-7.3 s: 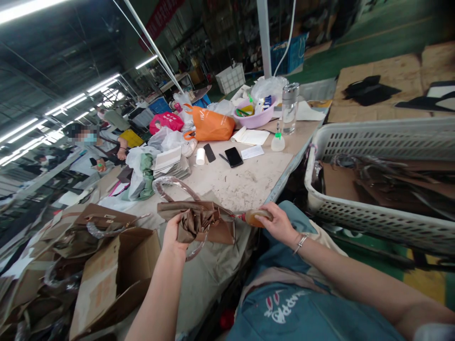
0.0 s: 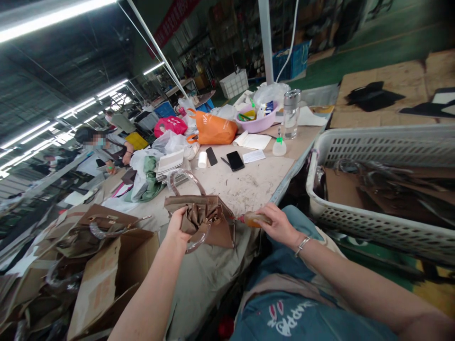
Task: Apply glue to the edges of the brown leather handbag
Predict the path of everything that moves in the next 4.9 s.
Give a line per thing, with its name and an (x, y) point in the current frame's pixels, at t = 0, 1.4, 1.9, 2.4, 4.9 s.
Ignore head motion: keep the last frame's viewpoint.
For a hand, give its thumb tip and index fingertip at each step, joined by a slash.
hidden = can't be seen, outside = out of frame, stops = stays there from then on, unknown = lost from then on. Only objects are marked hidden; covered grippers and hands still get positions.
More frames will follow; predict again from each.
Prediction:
amber glue bottle with red nozzle: (255, 220) (250, 207) (254, 209) (254, 211) (251, 206)
right hand: (257, 220)/(256, 216) (251, 207)/(252, 202) (257, 210)/(257, 206) (255, 210)/(255, 206) (253, 207)/(254, 201)

